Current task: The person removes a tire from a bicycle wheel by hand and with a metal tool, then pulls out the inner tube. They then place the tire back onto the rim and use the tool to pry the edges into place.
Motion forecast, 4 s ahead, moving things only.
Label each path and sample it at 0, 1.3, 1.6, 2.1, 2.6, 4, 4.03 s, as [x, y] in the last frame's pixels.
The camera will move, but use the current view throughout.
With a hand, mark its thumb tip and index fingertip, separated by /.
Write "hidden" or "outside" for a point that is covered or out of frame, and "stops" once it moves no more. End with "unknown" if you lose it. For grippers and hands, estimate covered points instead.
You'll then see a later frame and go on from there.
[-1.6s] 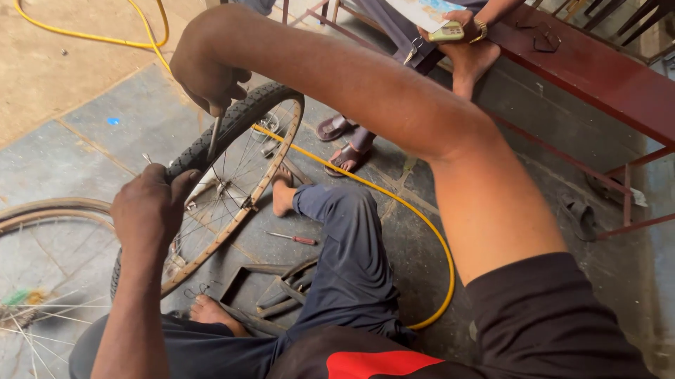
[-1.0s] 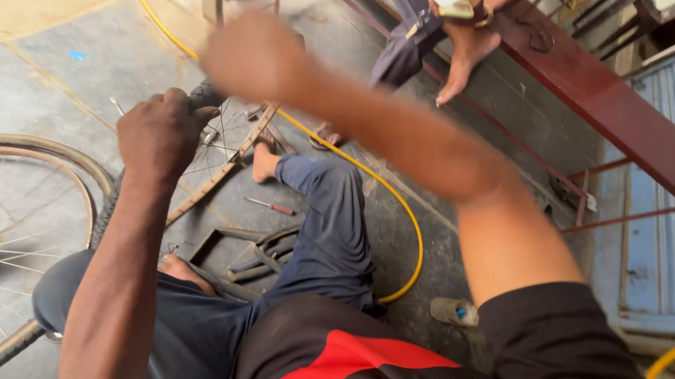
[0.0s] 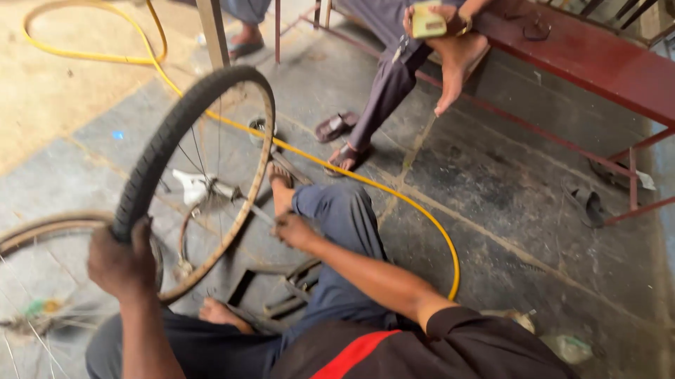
bicycle wheel with black knobby tire: [198, 184] [198, 223] [196, 201] [195, 204] [201, 202] [221, 197] [219, 195]
metal tire lever: [264, 216] [242, 147] [238, 150] [234, 157] [244, 148] [280, 145] [284, 138]
left hand: [149, 221]/[120, 237] [216, 187]/[186, 198] [207, 160]/[177, 169] [205, 153]/[172, 162] [210, 156]/[177, 166] [232, 160]/[197, 166] [230, 160]/[195, 166]
right hand: [273, 229]/[272, 229] [257, 133]/[255, 132] [266, 152]/[248, 141] [257, 184]/[249, 158] [270, 167]/[262, 155] [312, 155]/[306, 142] [317, 148]/[310, 136]

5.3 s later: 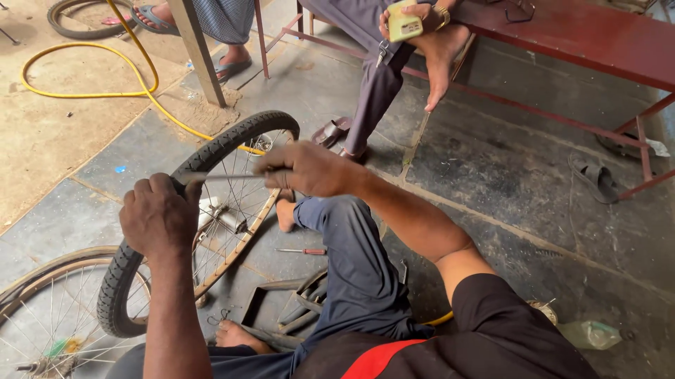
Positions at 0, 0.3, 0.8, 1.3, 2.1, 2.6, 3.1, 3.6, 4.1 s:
bicycle wheel with black knobby tire: [202, 219] [200, 221] [201, 223] [188, 231] [191, 206] [176, 214] [186, 222] [190, 219] [186, 216]
metal tire lever: [232, 176] [241, 165] [230, 164] [216, 192] [267, 214] [266, 208] [242, 150] [239, 140] [228, 146]
left hand: [198, 181]/[165, 196] [205, 183]/[168, 196] [212, 189]/[175, 202] [192, 186]/[159, 193] [114, 249]/[90, 264] [146, 182]/[112, 203] [188, 169]/[151, 180] [204, 170]/[165, 185] [190, 164]/[156, 179]
right hand: [264, 179]/[253, 168] [272, 170]/[269, 161] [253, 151]/[253, 149] [240, 213]/[234, 203] [285, 227]/[286, 221] [279, 222]/[276, 213] [270, 170]/[263, 160] [264, 138]/[256, 131] [254, 153]/[240, 140]

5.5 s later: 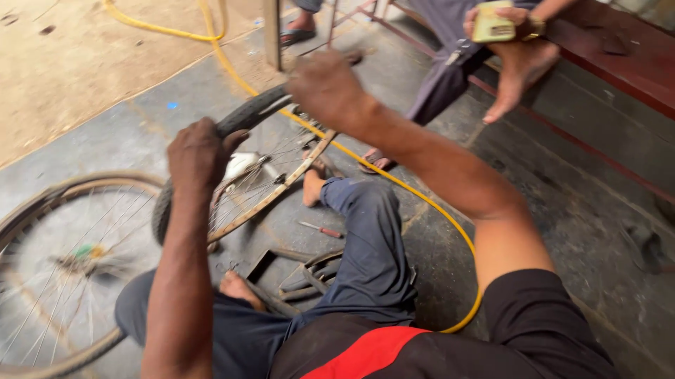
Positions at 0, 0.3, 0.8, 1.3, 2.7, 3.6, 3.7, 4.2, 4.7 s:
bicycle wheel with black knobby tire: [248, 168] [257, 159] [256, 161] [259, 146] [234, 169] [247, 162] [248, 162] [242, 162] [242, 156]
metal tire lever: [278, 104] [287, 97] [280, 105] [281, 105] hidden [294, 105] [296, 105] [259, 180] [280, 146]
left hand: [248, 134]/[214, 139] [254, 129]/[219, 134] [255, 130]/[221, 136] [256, 116]/[223, 118] [225, 126]/[192, 130] [274, 119]/[236, 122] [276, 122]/[239, 123] [265, 123]/[234, 114] [217, 111]/[192, 101]
right hand: [297, 94]/[300, 93] [310, 88]/[312, 84] [296, 91]/[299, 89] [298, 120]/[299, 115] [333, 167]/[330, 175] [306, 110]/[315, 100] [303, 109]/[312, 101] [266, 173]/[265, 170] [289, 156]/[296, 156]

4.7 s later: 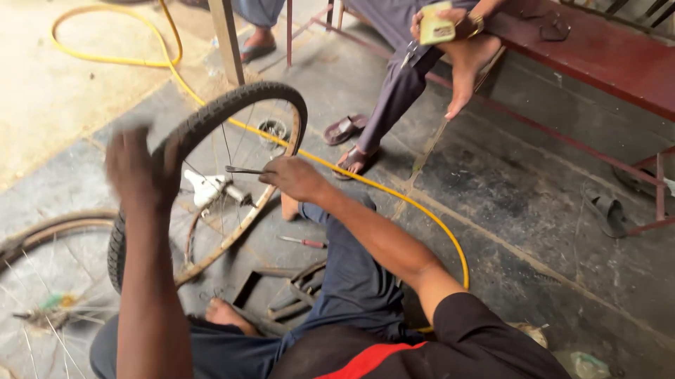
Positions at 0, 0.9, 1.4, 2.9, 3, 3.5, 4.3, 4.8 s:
bicycle wheel with black knobby tire: [211, 187] [215, 185] [197, 200] [201, 212] [199, 205] [201, 205] [198, 199] [193, 201]
metal tire lever: [248, 171] [222, 155] [285, 195] [220, 138] [219, 133] [229, 148] [223, 253] [284, 218]
left hand: [178, 147]/[151, 141] [195, 159]/[162, 174] [133, 243]/[110, 256] [190, 163]/[155, 181] [190, 158]/[159, 177] [202, 163]/[166, 163] [180, 140]/[150, 135] [127, 205]/[97, 231]
right hand: [259, 179]/[266, 178] [244, 170]/[243, 169] [288, 205]/[290, 208] [233, 135]/[239, 125] [236, 133]/[241, 126] [243, 157]/[242, 155] [227, 264]/[234, 275] [279, 227]/[280, 234]

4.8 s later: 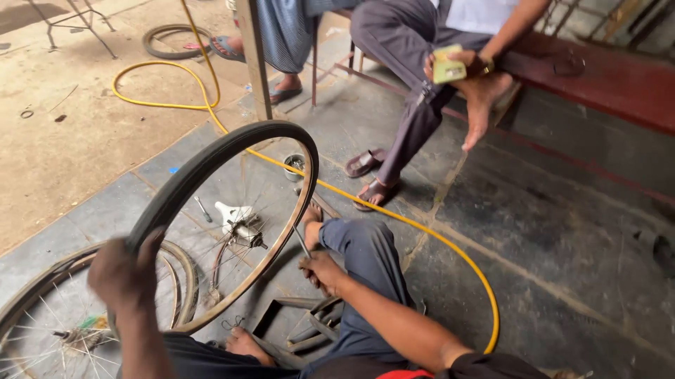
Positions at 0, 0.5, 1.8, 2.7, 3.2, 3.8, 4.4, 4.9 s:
metal tire lever: [304, 247] [306, 238] [275, 156] [253, 189] [233, 190] [253, 258] [296, 243] [310, 244]
left hand: [161, 231]/[133, 254] [230, 187]/[199, 198] [238, 190]/[201, 201] [216, 188]/[188, 187] [206, 218]/[174, 235] [208, 216]/[183, 209] [197, 230]/[167, 246] [210, 186]/[179, 185]
right hand: [299, 256]/[300, 264] [310, 247]/[306, 256] [283, 155]/[291, 146] [271, 194]/[279, 191] [246, 190]/[257, 178] [263, 267]/[264, 262] [299, 258]/[303, 261] [307, 247]/[305, 252]

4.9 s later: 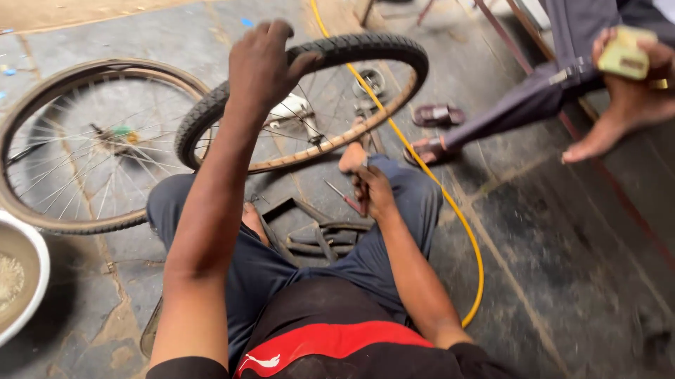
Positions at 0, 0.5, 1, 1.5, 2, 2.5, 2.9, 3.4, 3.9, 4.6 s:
bicycle wheel with black knobby tire: [301, 105] [306, 106] [313, 111] [301, 112] [290, 104] [298, 111] [301, 110] [308, 116] [310, 116] [311, 99]
metal tire lever: [365, 166] [381, 82] [367, 74] [305, 125] [350, 153] [360, 109] [386, 68] [374, 76] [348, 92] [360, 76]
left hand: [317, 55]/[286, 36] [337, 74]/[297, 60] [339, 84]/[305, 68] [327, 77]/[297, 59] [231, 84]/[201, 92] [318, 72]/[277, 70] [348, 68]/[311, 58] [353, 78]/[315, 70] [347, 69]/[336, 62] [306, 61]/[274, 50]
right hand: [361, 168]/[356, 172] [396, 94]/[402, 93] [383, 76]/[391, 68] [305, 143]/[307, 147] [352, 171]/[352, 177] [371, 127]/[372, 126] [398, 82]/[407, 82] [388, 82]/[391, 77] [340, 97]/[342, 97] [362, 91]/[368, 92]

